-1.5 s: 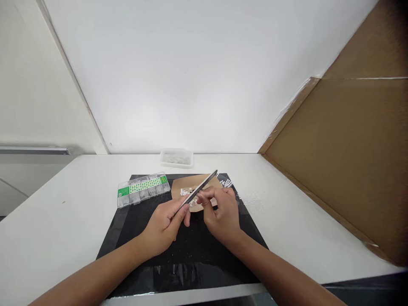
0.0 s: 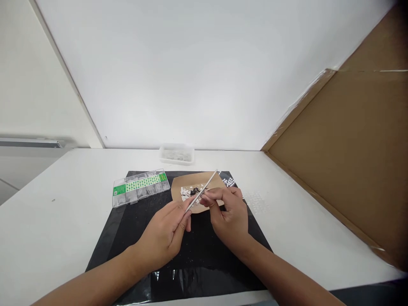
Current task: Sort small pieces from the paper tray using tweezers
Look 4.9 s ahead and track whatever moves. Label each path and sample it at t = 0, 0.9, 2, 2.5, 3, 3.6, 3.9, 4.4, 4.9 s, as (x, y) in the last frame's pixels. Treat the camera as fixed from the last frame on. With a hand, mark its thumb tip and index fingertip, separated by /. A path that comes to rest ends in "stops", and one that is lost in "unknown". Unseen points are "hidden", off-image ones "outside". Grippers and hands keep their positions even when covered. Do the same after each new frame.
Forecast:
black curved nail file: (198, 196) (202, 194) (193, 189) (187, 185) (185, 186) (184, 186) (184, 189) (183, 196) (181, 194)
clear false nail tip: (201, 196) (200, 202) (211, 188) (216, 180) (230, 177) (236, 172) (235, 174) (230, 175) (226, 177)
left hand: (188, 216)/(202, 197) (187, 216)/(199, 194) (183, 206)/(194, 198) (180, 201)/(179, 215) (178, 199)/(176, 213) (176, 200)/(186, 195) (176, 201)/(186, 190) (177, 201)/(183, 198) (174, 196)/(176, 191)
right hand: (207, 192)/(206, 197) (203, 197)/(208, 204) (215, 186)/(219, 193) (220, 180)/(224, 189) (231, 175)/(238, 182) (239, 167)/(242, 175) (237, 168)/(240, 177) (232, 172)/(237, 179) (226, 176)/(225, 178)

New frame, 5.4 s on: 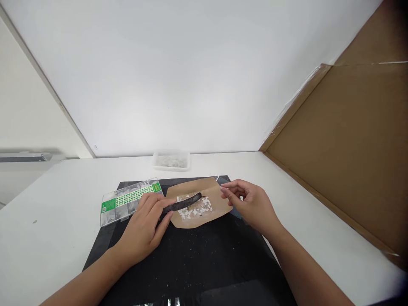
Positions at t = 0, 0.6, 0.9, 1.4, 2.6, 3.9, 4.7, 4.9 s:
black curved nail file: (179, 205) (178, 233) stops
clear compartment box with green label: (131, 201) (131, 201) (131, 201) (134, 201) (137, 200) (135, 200) (137, 192) (138, 186)
brown paper tray of small pieces: (196, 203) (196, 203) (196, 203) (196, 203) (196, 203) (197, 204) (196, 217) (196, 217)
clear false nail tip: (221, 188) (222, 187) (218, 189) (218, 188) (159, 215) (147, 249) stops
left hand: (170, 213)/(176, 202) (145, 190)/(149, 186) (138, 198)/(144, 188) (130, 218)/(138, 181) (124, 221)/(137, 184) (138, 219)/(142, 184) (137, 208)/(140, 174) (139, 203)/(139, 169)
right hand: (222, 188)/(222, 189) (225, 185)/(225, 191) (223, 187)/(219, 193) (220, 189)/(218, 184) (168, 223)/(156, 219) (148, 202)/(147, 206) (142, 207)/(145, 167) (142, 195)/(149, 156)

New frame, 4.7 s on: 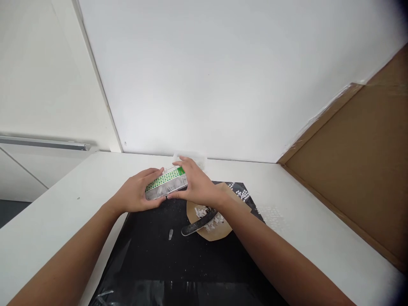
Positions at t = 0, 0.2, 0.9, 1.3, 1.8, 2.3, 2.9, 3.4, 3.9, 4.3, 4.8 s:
clear compartment box with green label: (163, 184) (167, 179) (166, 187) (166, 185) (165, 186) (159, 192) (154, 197) stops
left hand: (163, 199)/(166, 170) (166, 193)/(168, 165) (170, 195)/(171, 170) (167, 192)/(172, 169) (163, 185)/(170, 168) (149, 171)/(145, 177) (141, 166)/(137, 167) (136, 169)/(136, 168) (143, 171)/(146, 170) (157, 186)/(154, 189) (158, 188)/(157, 191)
right hand: (169, 197)/(172, 164) (172, 186)/(178, 155) (171, 195)/(171, 159) (170, 191)/(172, 161) (171, 190)/(176, 153) (170, 202)/(176, 159) (177, 190)/(177, 163) (197, 169)/(197, 182) (190, 180)/(194, 184) (208, 161)/(208, 173) (214, 162)/(215, 168)

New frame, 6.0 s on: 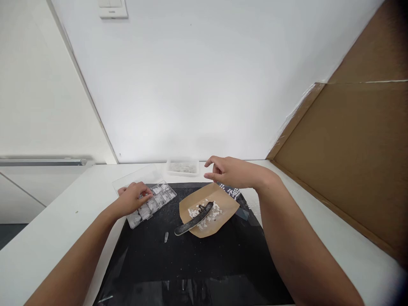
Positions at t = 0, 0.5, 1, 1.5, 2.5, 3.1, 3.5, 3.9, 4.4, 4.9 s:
clear false nail tip: hidden hidden (153, 195) (154, 196) (158, 192) (179, 203) (186, 207) (187, 211) stops
left hand: (153, 194)/(151, 198) (154, 196)/(152, 197) (154, 195)/(151, 193) (154, 197)/(153, 197) (156, 192)/(155, 188) (176, 200)/(175, 197) (181, 204)/(181, 201) (186, 210)/(187, 204) (186, 215)/(187, 197) (188, 216)/(185, 209)
right hand: (205, 176)/(206, 169) (202, 157)/(203, 168) (205, 161)/(208, 166) (222, 188)/(223, 173) (217, 190)/(224, 170) (194, 202)/(191, 207) (188, 210)/(185, 206) (187, 215)/(189, 211) (187, 217)/(188, 208) (188, 219)/(186, 207)

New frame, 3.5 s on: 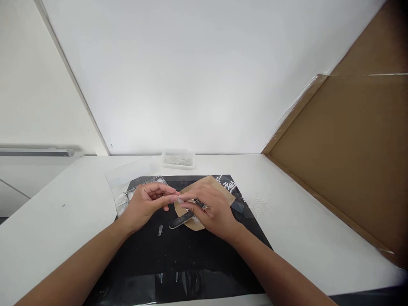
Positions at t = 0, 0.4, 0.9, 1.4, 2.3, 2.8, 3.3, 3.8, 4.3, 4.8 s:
clear false nail tip: (180, 200) (181, 204) (183, 205) (183, 207) (182, 212) (183, 205) (186, 199) (192, 191) (194, 200) (190, 208)
left hand: (175, 197)/(175, 194) (181, 203)/(182, 196) (180, 208)/(181, 189) (182, 209)/(179, 202) (182, 216)/(181, 215) (179, 206)/(179, 204) (149, 184)/(155, 179) (151, 189)/(155, 185) (153, 191)/(152, 189) (153, 193)/(153, 192)
right hand: (183, 203)/(180, 199) (181, 208)/(183, 204) (181, 211)/(183, 201) (183, 212)/(180, 200) (180, 223)/(179, 205) (182, 216)/(181, 201) (194, 203)/(185, 196) (202, 197)/(189, 186) (195, 203)/(193, 194) (193, 211)/(194, 208)

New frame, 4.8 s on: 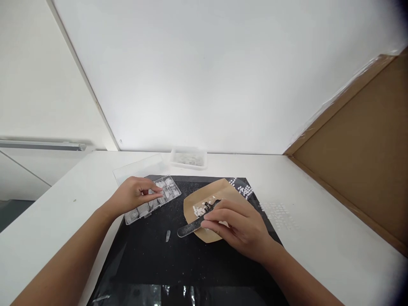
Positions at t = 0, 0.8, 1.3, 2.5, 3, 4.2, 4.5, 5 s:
black curved nail file: (198, 224) (198, 224) (198, 224) (202, 201) (215, 199) (210, 203) stops
clear false nail tip: (203, 220) (210, 202) (223, 195) (226, 189) (237, 186) (221, 195) stops
left hand: (161, 196)/(162, 194) (162, 191)/(167, 188) (202, 213)/(196, 214) (207, 203)/(203, 204) (214, 201)/(213, 209) (217, 206)/(222, 206) (214, 206)/(221, 210) (211, 205)/(216, 215)
right hand: (206, 224)/(207, 221) (215, 202)/(211, 203) (227, 193)/(227, 197) (230, 191)/(226, 188) (238, 188)/(235, 188) (226, 194)/(227, 201) (223, 195)/(226, 203) (222, 194)/(225, 202)

